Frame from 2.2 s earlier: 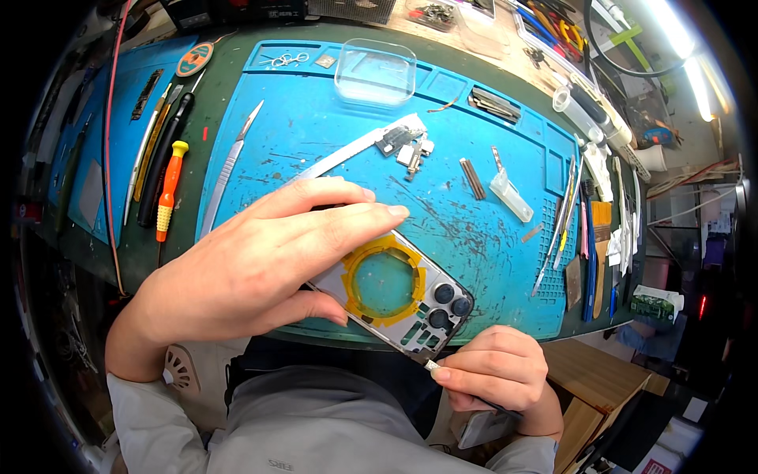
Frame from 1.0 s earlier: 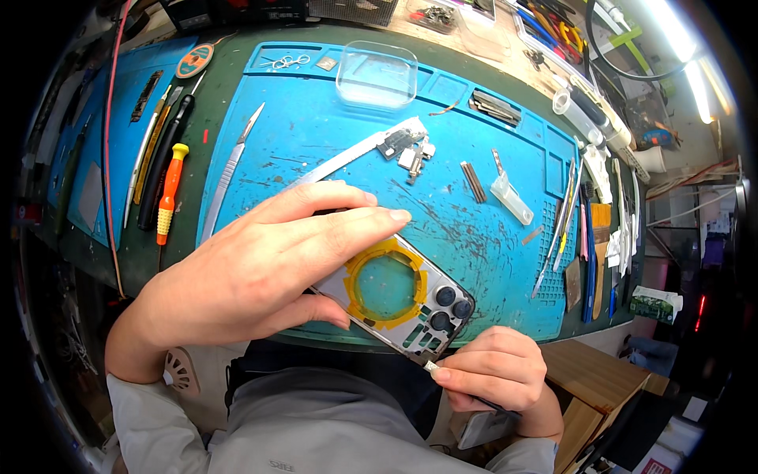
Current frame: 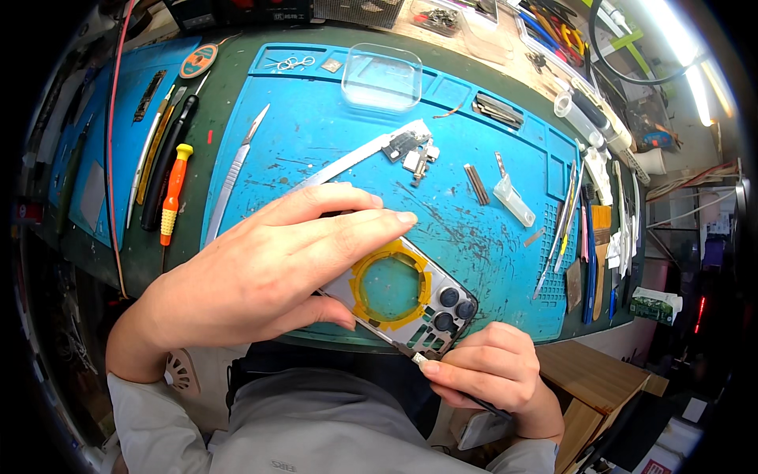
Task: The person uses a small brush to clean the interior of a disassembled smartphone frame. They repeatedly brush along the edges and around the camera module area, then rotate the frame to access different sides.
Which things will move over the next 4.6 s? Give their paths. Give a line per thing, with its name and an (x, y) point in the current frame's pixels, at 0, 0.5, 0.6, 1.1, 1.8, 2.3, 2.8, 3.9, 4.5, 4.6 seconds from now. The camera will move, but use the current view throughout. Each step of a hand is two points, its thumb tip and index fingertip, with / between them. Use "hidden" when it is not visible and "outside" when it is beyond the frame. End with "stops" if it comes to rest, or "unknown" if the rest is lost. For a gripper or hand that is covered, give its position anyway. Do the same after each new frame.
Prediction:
small black-handled scraper tool with white collar: (456, 384) (501, 381) (494, 387) (460, 384) (454, 386) (446, 383) stops
left hand: (350, 334)/(406, 225) (311, 300)/(345, 203) (254, 256)/(285, 186) (311, 321)/(323, 281) (309, 318)/(318, 279) (306, 310)/(320, 277) (303, 308)/(318, 278) stops
right hand: (435, 369)/(423, 364) (480, 400)/(473, 382) (467, 399)/(462, 380) (438, 376)/(428, 365) (434, 376)/(422, 367) (428, 372)/(414, 363) (426, 368)/(410, 359) stops

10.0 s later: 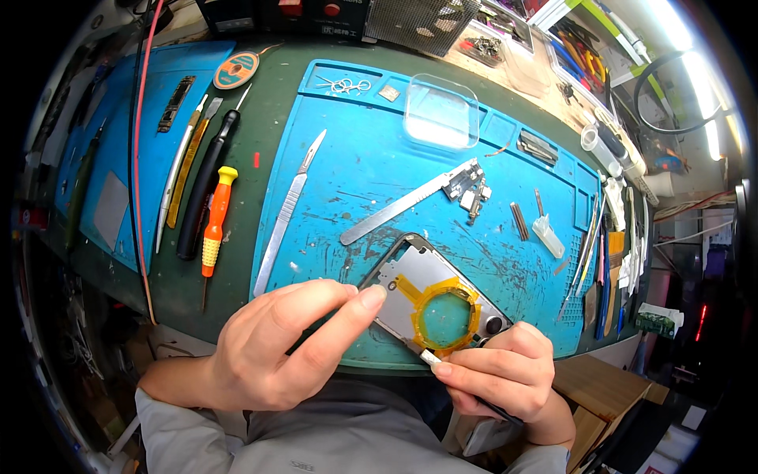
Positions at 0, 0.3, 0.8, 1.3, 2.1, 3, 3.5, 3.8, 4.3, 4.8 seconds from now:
small black-handled scraper tool with white collar: (468, 386) (467, 385) (465, 385) (457, 378) (451, 372) (442, 371) (442, 369) (445, 370) (443, 370) (438, 367)
left hand: (331, 314)/(371, 296) (328, 313)/(367, 290) (332, 313)/(368, 291) (333, 309)/(368, 289) (329, 307)/(364, 285) (317, 303)/(357, 275) stops
right hand: (450, 373)/(435, 366) (450, 372)/(433, 365) (445, 372)/(431, 363) (433, 367)/(420, 352) (428, 365)/(414, 347) (428, 372)/(408, 344) (431, 358)/(407, 340) stops

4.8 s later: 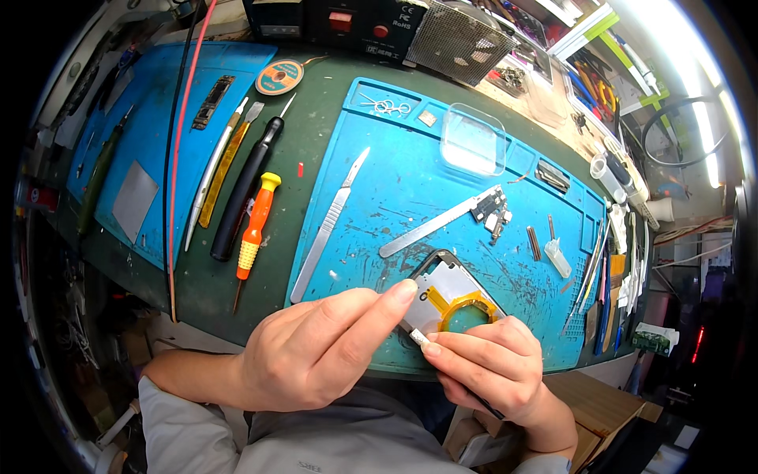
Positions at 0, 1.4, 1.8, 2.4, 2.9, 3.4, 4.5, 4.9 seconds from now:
left hand: (346, 315)/(398, 285) (346, 311)/(395, 281) (346, 311)/(392, 281) (344, 313)/(390, 276) (340, 315)/(380, 265) (341, 314)/(389, 263) stops

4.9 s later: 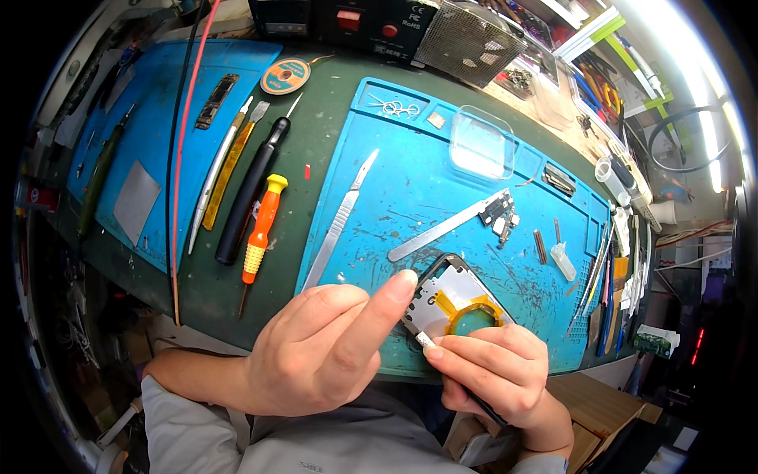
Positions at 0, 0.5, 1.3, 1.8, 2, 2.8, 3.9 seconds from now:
left hand: (351, 318)/(396, 267) (350, 319)/(390, 262) (350, 321)/(388, 264) (349, 319)/(389, 263) (349, 319)/(389, 262) (349, 317)/(387, 258) (349, 319)/(376, 247)

